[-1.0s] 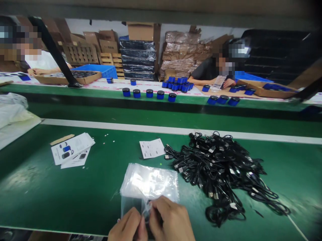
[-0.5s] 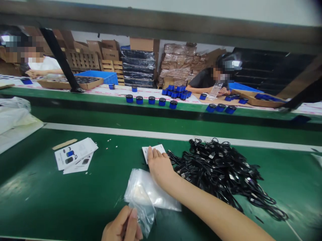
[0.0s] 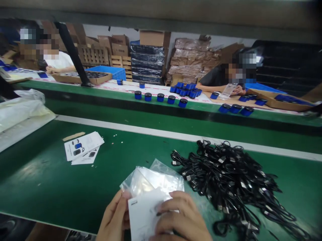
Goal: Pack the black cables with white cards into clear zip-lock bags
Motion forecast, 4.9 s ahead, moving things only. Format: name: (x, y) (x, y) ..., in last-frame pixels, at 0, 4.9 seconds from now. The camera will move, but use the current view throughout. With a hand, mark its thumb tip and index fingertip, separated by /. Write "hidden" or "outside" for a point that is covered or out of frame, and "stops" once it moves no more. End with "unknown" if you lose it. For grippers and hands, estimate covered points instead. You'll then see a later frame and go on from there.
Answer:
right hand: (162, 240)/outside (186, 238)/(172, 220)

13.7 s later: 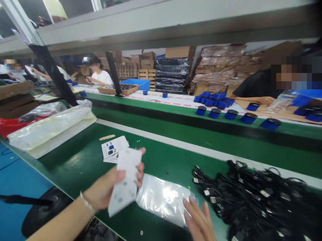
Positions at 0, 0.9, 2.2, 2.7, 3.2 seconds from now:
stack of white instruction cards: (125, 181) (176, 236) outside outside outside
left hand: (125, 172)/(143, 152) outside/(203, 240) outside unknown

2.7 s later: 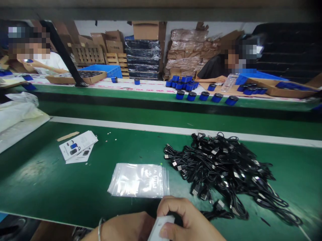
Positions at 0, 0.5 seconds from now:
stack of white instruction cards: (160, 230) (153, 214)
right hand: (164, 233)/(160, 223) (159, 213)/(158, 198)

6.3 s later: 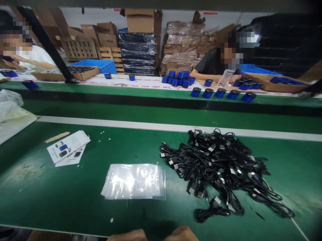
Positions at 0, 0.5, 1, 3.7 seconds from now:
stack of white instruction cards: hidden hidden (156, 219) (141, 144)

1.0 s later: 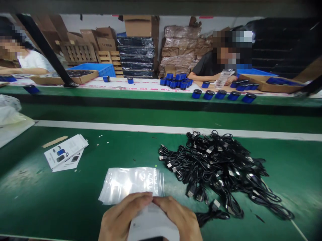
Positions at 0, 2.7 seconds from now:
stack of white instruction cards: (152, 225) (138, 148)
left hand: (142, 214)/(150, 199) (124, 226)/(127, 202)
right hand: (161, 214)/(149, 200) (142, 210)/(140, 194)

